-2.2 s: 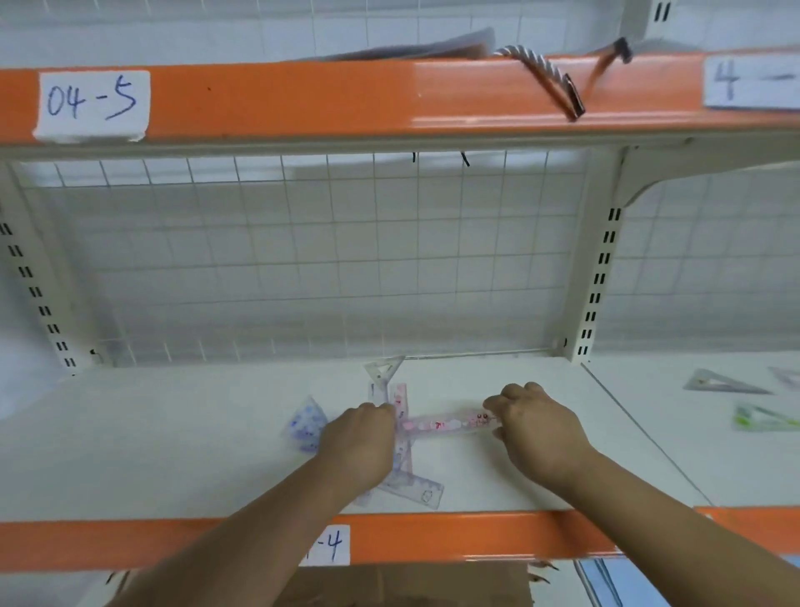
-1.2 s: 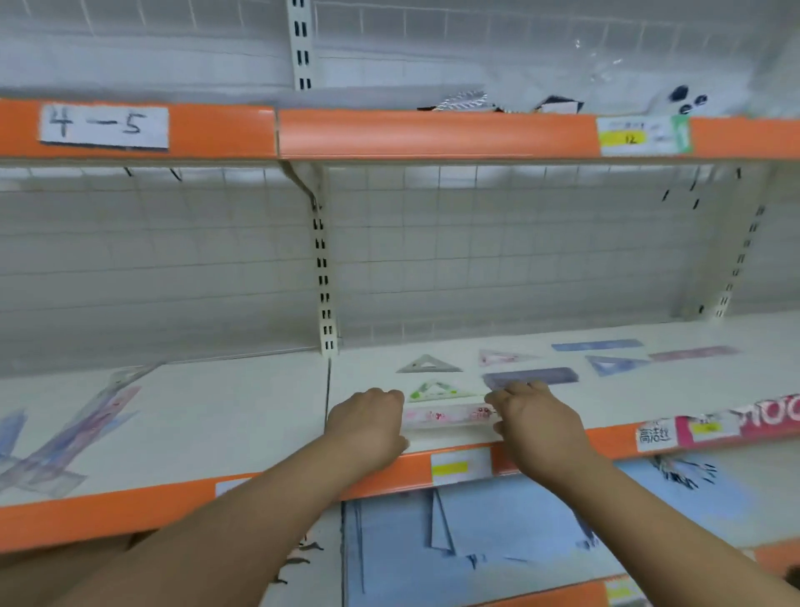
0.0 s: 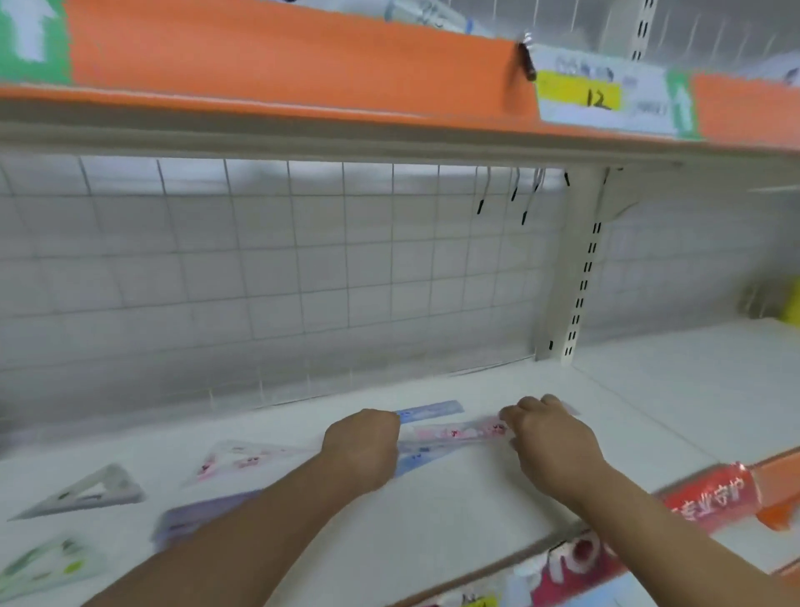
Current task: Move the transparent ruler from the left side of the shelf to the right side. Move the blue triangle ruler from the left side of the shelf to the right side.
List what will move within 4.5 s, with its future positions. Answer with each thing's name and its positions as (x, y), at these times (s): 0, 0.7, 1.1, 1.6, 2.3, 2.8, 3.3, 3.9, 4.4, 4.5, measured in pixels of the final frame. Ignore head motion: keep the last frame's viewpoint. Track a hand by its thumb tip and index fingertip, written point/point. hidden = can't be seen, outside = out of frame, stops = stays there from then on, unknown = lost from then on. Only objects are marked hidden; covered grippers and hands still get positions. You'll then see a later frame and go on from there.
pink ruler: (456, 433) (521, 417) (518, 419) (520, 419) (557, 420) hidden hidden hidden hidden hidden
left hand: (395, 439)/(387, 440) (455, 443)/(444, 442) (452, 446)/(441, 444) (447, 446)/(435, 443) (334, 507)/(326, 491) outside unknown
right hand: (525, 432)/(504, 417) (547, 404)/(528, 402) (528, 408)/(515, 405) (536, 406)/(514, 402) (392, 474)/(386, 466) outside unknown

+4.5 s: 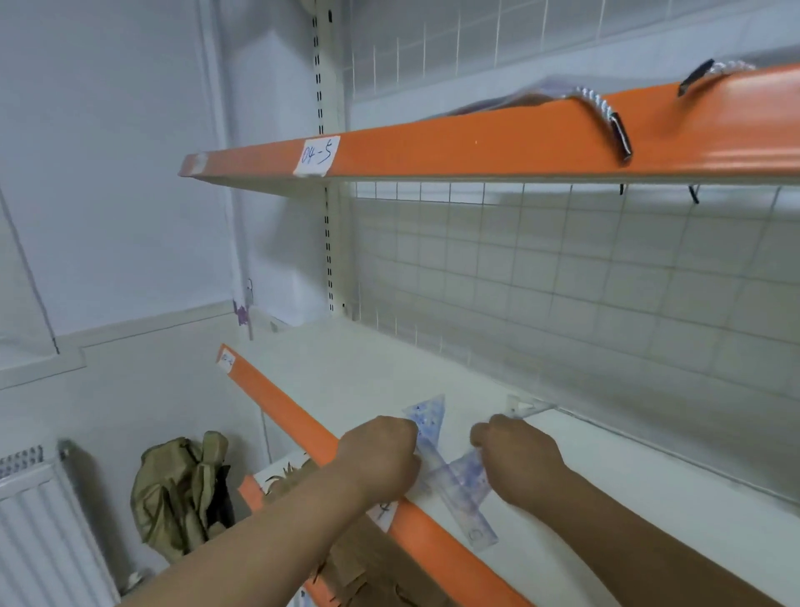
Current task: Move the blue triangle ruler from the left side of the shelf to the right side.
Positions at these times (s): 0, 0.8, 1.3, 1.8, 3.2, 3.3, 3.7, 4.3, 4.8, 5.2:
transparent straight ruler: (496, 437) (496, 440) (466, 454) (473, 442) (490, 433) (499, 437) (546, 461) (760, 597) outside hidden
left hand: (413, 442)/(407, 441) (421, 415)/(418, 416) (429, 428)/(425, 422) (442, 431)/(443, 413) (463, 435)/(467, 397) (468, 439)/(473, 402) (511, 461)/(512, 426) (707, 602)/(701, 532) outside outside
right hand: (495, 455)/(477, 441) (484, 450)/(462, 439) (485, 450)/(470, 443) (496, 419)/(483, 426) (513, 431)/(509, 412) (534, 440)/(522, 419) (589, 482)/(576, 449) outside unknown

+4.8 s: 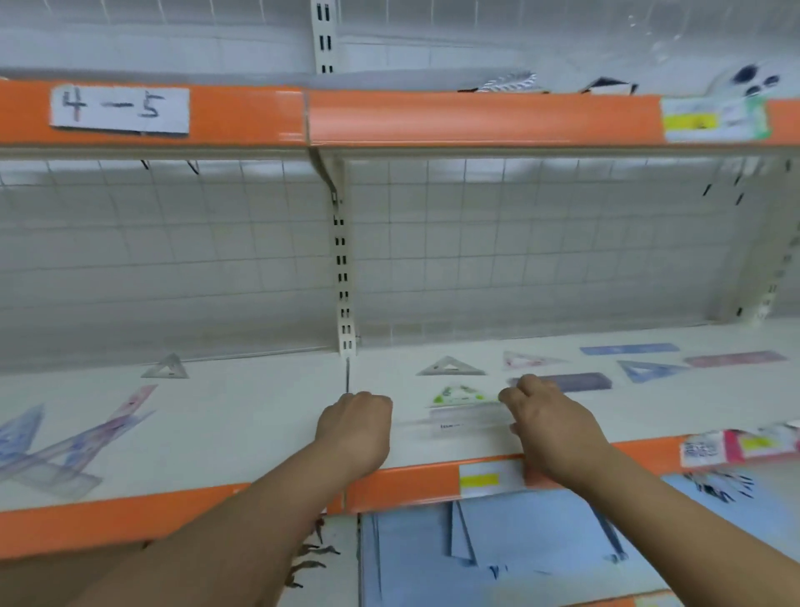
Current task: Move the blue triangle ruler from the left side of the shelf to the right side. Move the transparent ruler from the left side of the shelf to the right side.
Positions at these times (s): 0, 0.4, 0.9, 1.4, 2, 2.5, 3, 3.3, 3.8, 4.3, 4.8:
transparent straight ruler: (472, 419) (536, 424) (565, 385) (540, 379) (533, 390) (532, 391) (536, 389) (530, 385) (530, 385) (530, 385) hidden
left hand: (369, 425)/(376, 429) (454, 415)/(444, 415) (492, 376)/(483, 381) (491, 366)/(483, 368) (505, 381)/(488, 383) (503, 380)/(488, 381) (504, 379)/(488, 379) (507, 373)/(493, 375) (481, 382)/(468, 388) (291, 464)/(268, 474) outside
right hand: (522, 420)/(503, 394) (593, 426)/(570, 399) (613, 389)/(594, 366) (574, 371)/(556, 355) (571, 379)/(555, 367) (571, 383)/(567, 379) (578, 384)/(581, 381) (562, 363)/(547, 354) (528, 367)/(519, 363) (343, 439)/(340, 427) (90, 554)/(112, 534)

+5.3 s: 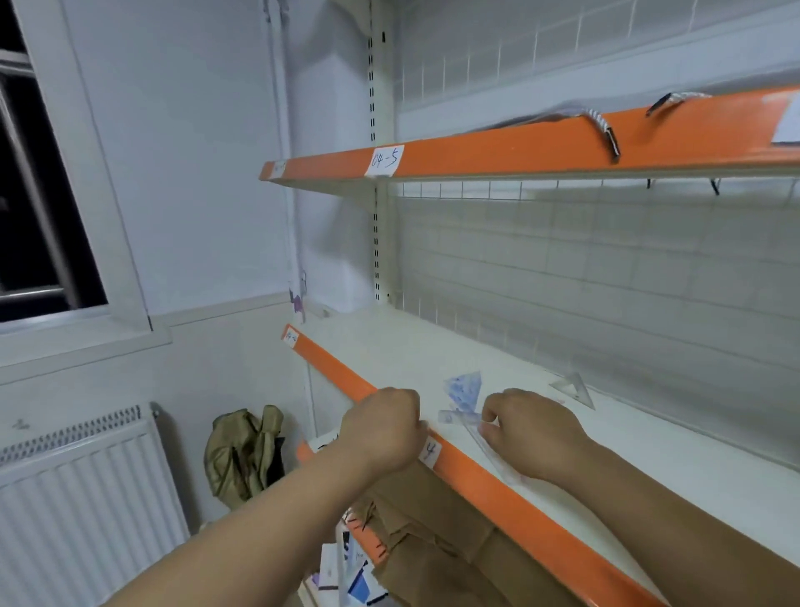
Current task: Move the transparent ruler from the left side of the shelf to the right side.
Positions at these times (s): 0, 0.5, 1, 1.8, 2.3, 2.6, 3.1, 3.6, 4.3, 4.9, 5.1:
transparent straight ruler: (472, 419) (472, 419) (475, 419) (468, 385) (468, 375) (472, 377) (484, 392) (556, 437) outside hidden hidden
left hand: (420, 410)/(409, 415) (427, 385)/(420, 387) (435, 383)/(431, 384) (440, 363)/(447, 371) (451, 370)/(453, 360) (453, 372)/(456, 356) (449, 387)/(457, 370) (492, 406)/(498, 414) outside unknown
right hand: (476, 412)/(485, 416) (487, 392)/(483, 398) (482, 406)/(480, 412) (478, 378)/(474, 385) (463, 378)/(468, 358) (468, 375)/(471, 354) (491, 390)/(495, 368) (567, 442)/(575, 415) outside unknown

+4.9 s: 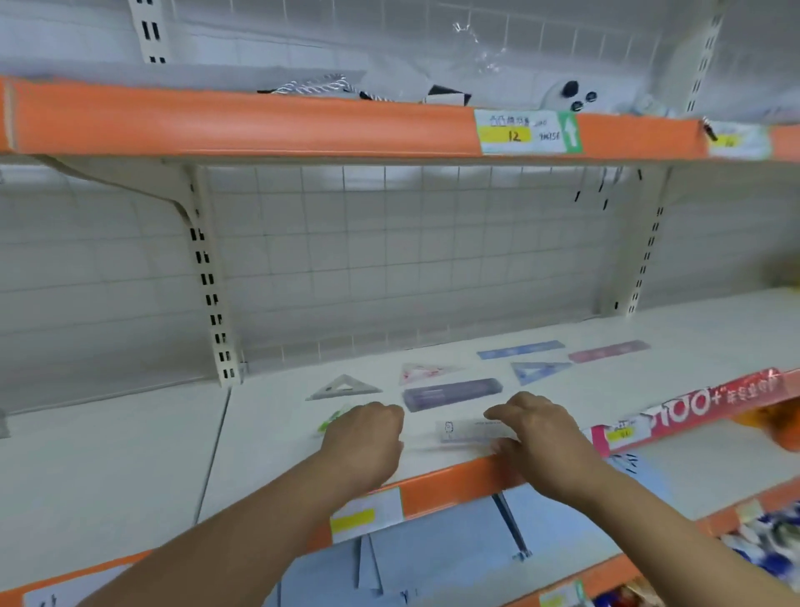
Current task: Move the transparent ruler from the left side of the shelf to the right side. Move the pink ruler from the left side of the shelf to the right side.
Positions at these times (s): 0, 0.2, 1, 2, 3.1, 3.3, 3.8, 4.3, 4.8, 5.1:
transparent straight ruler: (479, 431) (489, 393) (441, 376) (438, 391) stops
left hand: (399, 433)/(391, 424) (408, 403)/(406, 396) (380, 379)/(379, 379) (378, 376)/(375, 372) outside outside outside outside outside outside
right hand: (490, 432)/(477, 401) (501, 401)/(489, 374) (441, 388)/(430, 377) (420, 369)/(407, 359) outside outside outside outside outside outside

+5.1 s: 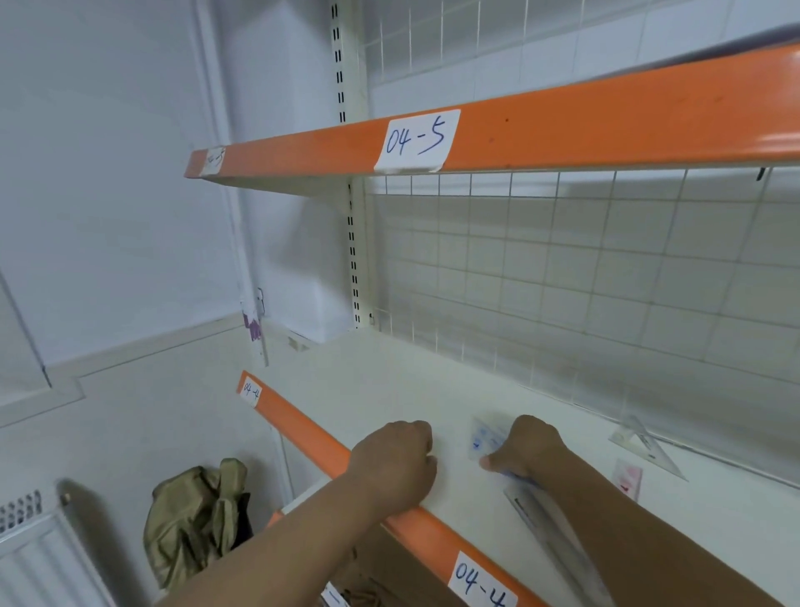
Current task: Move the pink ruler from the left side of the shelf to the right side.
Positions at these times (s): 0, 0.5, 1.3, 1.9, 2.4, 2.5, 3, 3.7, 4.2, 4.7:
blue patterned triangle ruler: (489, 444) (491, 445) (479, 393) (462, 422) (505, 440) (521, 450) (646, 538) outside hidden hidden
left hand: (431, 442)/(423, 438) (451, 449)/(442, 442) (463, 414)/(459, 426) (439, 406)/(430, 429) (469, 472)/(453, 407) (477, 475)/(463, 423) (535, 517)/(531, 524) outside unknown
right hand: (482, 458)/(508, 450) (494, 461)/(520, 451) (470, 439)/(472, 435) (473, 436)/(477, 403) (529, 457)/(547, 457) (550, 472)/(568, 475) (699, 582)/(701, 567) unknown

